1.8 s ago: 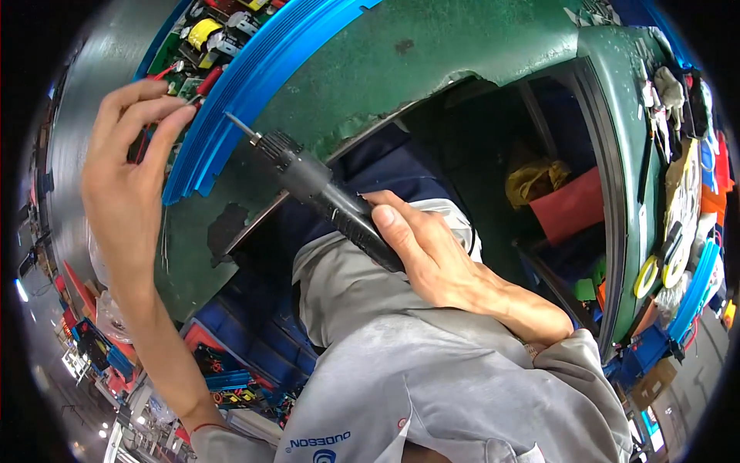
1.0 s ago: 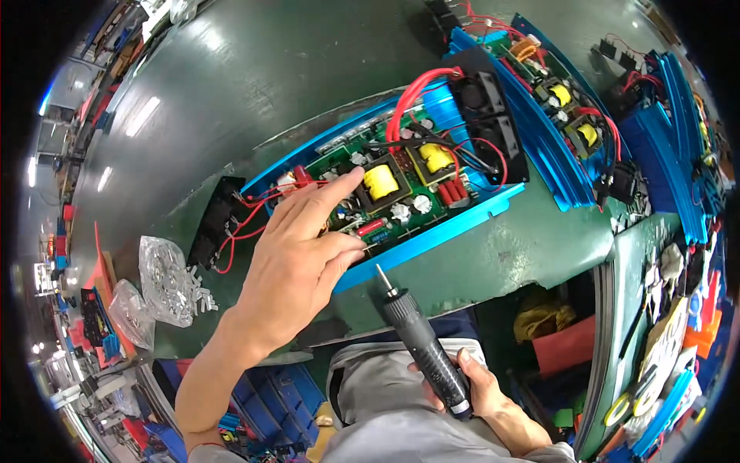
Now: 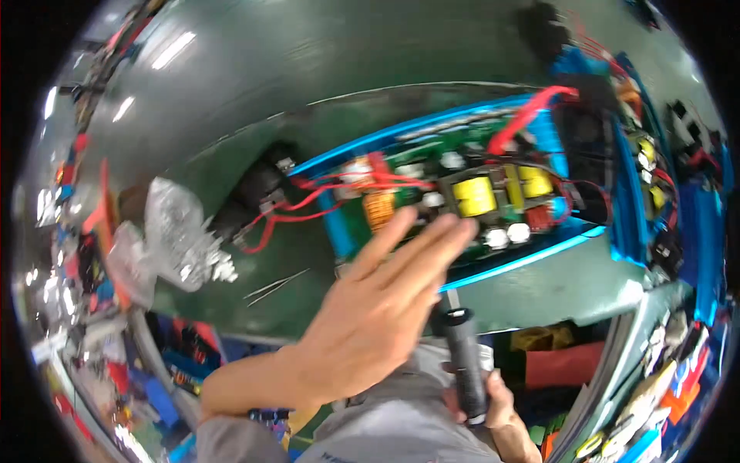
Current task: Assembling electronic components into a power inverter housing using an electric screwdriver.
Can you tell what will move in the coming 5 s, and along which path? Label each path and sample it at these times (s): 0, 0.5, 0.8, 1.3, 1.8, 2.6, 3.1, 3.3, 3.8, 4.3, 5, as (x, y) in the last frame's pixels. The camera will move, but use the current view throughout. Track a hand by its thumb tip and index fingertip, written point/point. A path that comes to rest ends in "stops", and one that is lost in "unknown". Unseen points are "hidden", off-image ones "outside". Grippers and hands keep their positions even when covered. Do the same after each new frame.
black electric screwdriver: (464, 359) (496, 350) (466, 350) (442, 352) (437, 352) (447, 367) (449, 363) (450, 360) (481, 355) (487, 359) (554, 368)
blue inverter housing with circuit board: (457, 194) (457, 194) (457, 194) (457, 194) (457, 194) (457, 194) (457, 194) (470, 189) (451, 125) outside outside
blue inverter housing with circuit board: (636, 174) (636, 174) (636, 174) (636, 174) (636, 174) (636, 174) (636, 174) (636, 174) (636, 174) (636, 174) (631, 155)
small metal clip: hidden (218, 270) (225, 261) (364, 213) hidden hidden hidden hidden hidden hidden hidden
left hand: (425, 299)/(440, 266) (223, 280)/(216, 269) (215, 266)/(211, 261) (341, 240)/(337, 208) (372, 238)/(378, 226) (388, 276)/(399, 266) (397, 307)/(407, 276) (405, 298)/(412, 275) (351, 184)/(336, 170) (382, 19)/(364, 5) (632, 180)/(605, 183)
right hand: (496, 372)/(439, 371) (520, 368)/(479, 352) (490, 377)/(459, 362) (466, 378)/(449, 351) (464, 376)/(442, 350) (482, 369)/(419, 377) (481, 369)/(424, 382) (485, 376)/(433, 376) (502, 384)/(467, 367) (503, 386)/(471, 367) (557, 405)/(528, 362)

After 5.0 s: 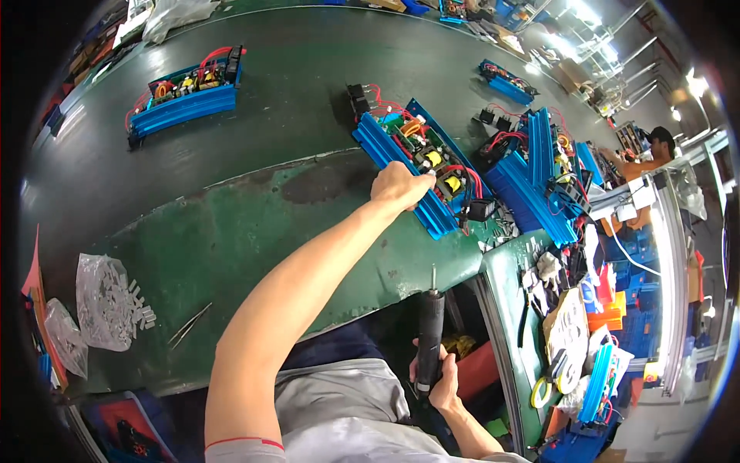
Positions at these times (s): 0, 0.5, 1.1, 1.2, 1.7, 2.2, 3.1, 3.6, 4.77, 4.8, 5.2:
black electric screwdriver: (430, 336) (460, 272) (416, 197) (416, 197) (416, 197) (416, 197) (430, 206) (429, 199) stops
blue inverter housing with circuit board: (421, 166) (328, 198) (275, 206) (278, 205) (252, 226) (254, 228) (267, 225) (269, 249) (274, 243) (274, 241) (274, 249)
black end panel with two fans: (479, 210) (279, 256) (209, 265) (213, 261) (212, 267) (256, 322) (174, 267) stops
left hand: (428, 181)/(410, 194) (293, 176)/(284, 181) (175, 186)/(164, 207) (167, 222)/(169, 260) (223, 293)/(195, 255) (240, 314)/(249, 296) (259, 298)/(249, 282) (254, 317)/(250, 301) (224, 334)/(211, 321) stops
right hand: (452, 360)/(412, 346) (449, 306)/(457, 284) (336, 226)/(324, 194) (327, 229)/(315, 211) (298, 258)/(285, 232) (202, 247)/(176, 243) (437, 241)/(440, 210) (372, 273)/(378, 241) (359, 275)/(359, 254) (361, 273)/(359, 252) (398, 241)/(394, 227)

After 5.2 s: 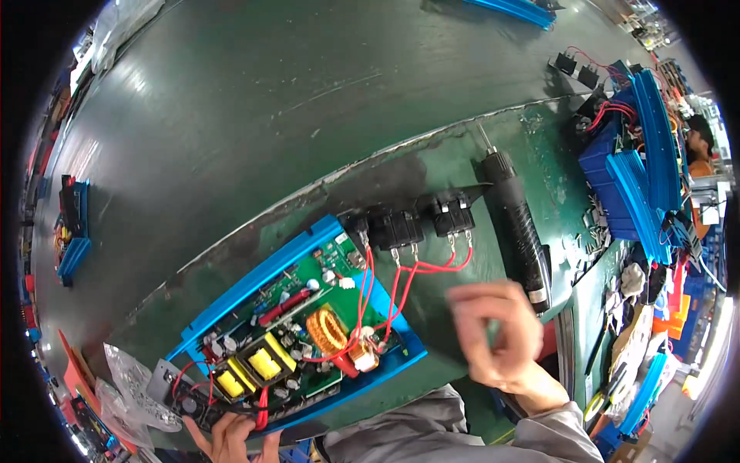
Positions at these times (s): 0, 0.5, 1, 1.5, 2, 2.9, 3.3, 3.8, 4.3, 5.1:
black electric screwdriver: (517, 226) (510, 276) (527, 277) (518, 291) stops
blue inverter housing with circuit board: (511, 9) (511, 9) (511, 9) (511, 9) outside (496, 117) (520, 134) (527, 159) stops
black end panel with two fans: (187, 399) (187, 399) (187, 399) (187, 399) (187, 399) (187, 399) (187, 399) (202, 416) stops
left hand: (270, 428)/(248, 422) (268, 426)/(248, 419) (272, 423)/(252, 416) (275, 421)/(258, 417) (284, 434)/(267, 425) (296, 410)/(270, 407) (229, 437)/(216, 438) (219, 434)/(213, 431) (226, 445)/(222, 437) (202, 448)/(202, 432)
right hand: (475, 315)/(470, 305) (507, 333)/(533, 292) (508, 338)/(543, 297) (524, 52)/(529, 36) (510, 16)/outside (538, 171)/(534, 116) (555, 192)/(562, 151) (171, 387)/(157, 387) (159, 360)/(154, 348) outside

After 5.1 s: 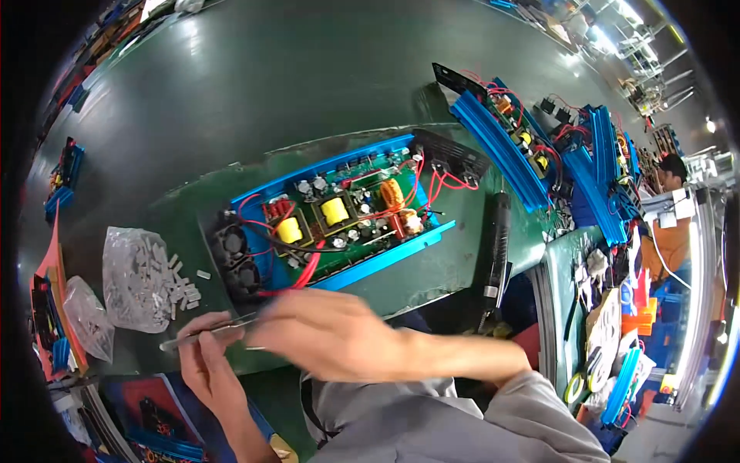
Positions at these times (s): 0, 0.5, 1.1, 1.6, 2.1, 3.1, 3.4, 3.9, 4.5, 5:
black electric screwdriver: (497, 249) (497, 249) (497, 249) (480, 243) (374, 339) (406, 358) (409, 358) (387, 361) (392, 355) (392, 364)
metal tweezers: (210, 331) (308, 270) (353, 283) (295, 261) (298, 255) (324, 283) (328, 287) hidden hidden (334, 334)
small metal clip: hidden hidden (404, 291) (344, 249) (350, 252) (362, 258) (369, 255) hidden hidden (363, 266)
left hand: (195, 342)/(200, 327) (319, 274)/(316, 258) (361, 284)/(354, 271) (301, 263)/(298, 250) (310, 255)/(304, 238) (332, 273)/(330, 259) (339, 276)/(340, 259) (324, 303)/(315, 283) (348, 292)/(343, 271) (331, 296)/(337, 273)
right hand: (269, 348)/(252, 337) (459, 270)/(460, 260) (413, 292)/(409, 272) (484, 278)/(506, 253) (400, 383)/(404, 348) (442, 339)/(395, 380) (445, 342)/(394, 389) (408, 390)/(394, 386) (414, 383)/(396, 378) (411, 393)/(394, 386)

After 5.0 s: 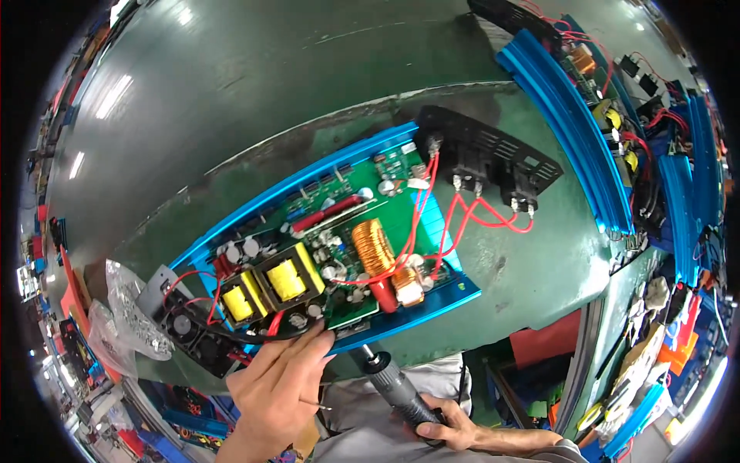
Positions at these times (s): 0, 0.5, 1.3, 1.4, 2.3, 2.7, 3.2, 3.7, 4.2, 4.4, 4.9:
black electric screwdriver: (400, 394) (403, 388) (410, 403) (414, 398) (543, 303) stops
blue inverter housing with circuit board: (324, 252) (324, 252) (324, 252) (324, 252) (324, 252) (316, 278) (326, 281) (326, 281) (348, 264) (350, 247) (350, 247)
black end panel with two fans: (191, 326) (191, 326) (191, 326) (191, 326) (191, 349) (251, 216) (254, 200) (255, 344) (280, 396) (260, 360) (260, 233)
metal tweezers: (314, 404) (318, 407) (338, 402) (339, 399) (289, 393) (269, 389) (247, 331) (228, 332) stops
left hand: (317, 353)/(320, 335) (318, 353)/(322, 334) (323, 362)/(331, 334) (317, 359)/(328, 328) (210, 369)/(193, 385) (291, 374)/(262, 370) (263, 321)/(249, 324) (250, 359)/(185, 293) (307, 412)/(188, 361) (273, 387)/(189, 314) (272, 257)/(268, 191)
right hand: (410, 432)/(398, 413) (408, 426)/(407, 404) (436, 399)/(382, 429) (446, 394)/(393, 426) (288, 373)/(247, 354) (324, 283)/(339, 272) (317, 245)/(347, 235) (354, 361)/(321, 367) (254, 310)/(208, 320) (298, 263)/(273, 267) (395, 320)/(383, 312)

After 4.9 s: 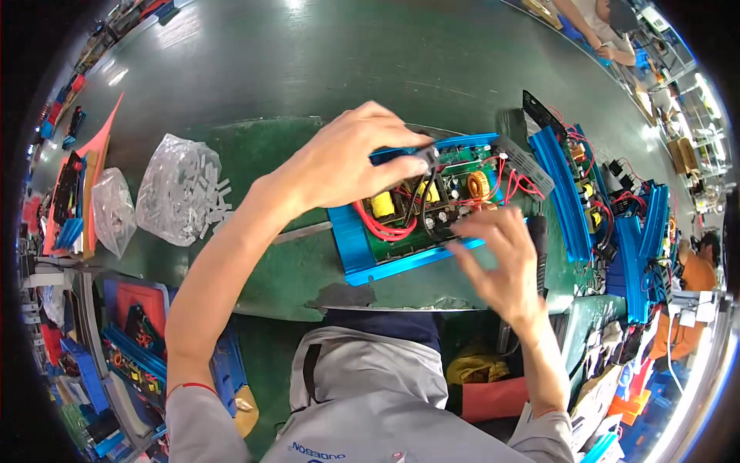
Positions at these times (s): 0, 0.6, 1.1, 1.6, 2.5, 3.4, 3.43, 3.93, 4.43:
black electric screwdriver: (538, 249) (538, 249) (538, 249) (514, 321) (386, 331) (410, 340) (410, 338) (408, 334) (428, 331)
black end panel with two fans: (405, 156) (377, 153) stops
small metal clip: (247, 207) (247, 207) (246, 211) (353, 236) hidden (377, 256) (378, 254) hidden hidden
left hand: (412, 168)/(419, 140) (235, 192)/(234, 178) (240, 213)/(237, 207) (338, 223)/(335, 222) (323, 220)/(326, 214) (339, 268)/(369, 254) (339, 271)/(371, 255) (343, 277)/(360, 247) (216, 236)/(214, 226)
right hand: (449, 245)/(454, 226) (392, 207)/(417, 210) (535, 293)/(554, 283) (467, 359)/(475, 338) (397, 376)/(411, 339) (434, 357)/(380, 375) (435, 357)/(382, 376) (439, 369)/(408, 374) (454, 369)/(421, 366)

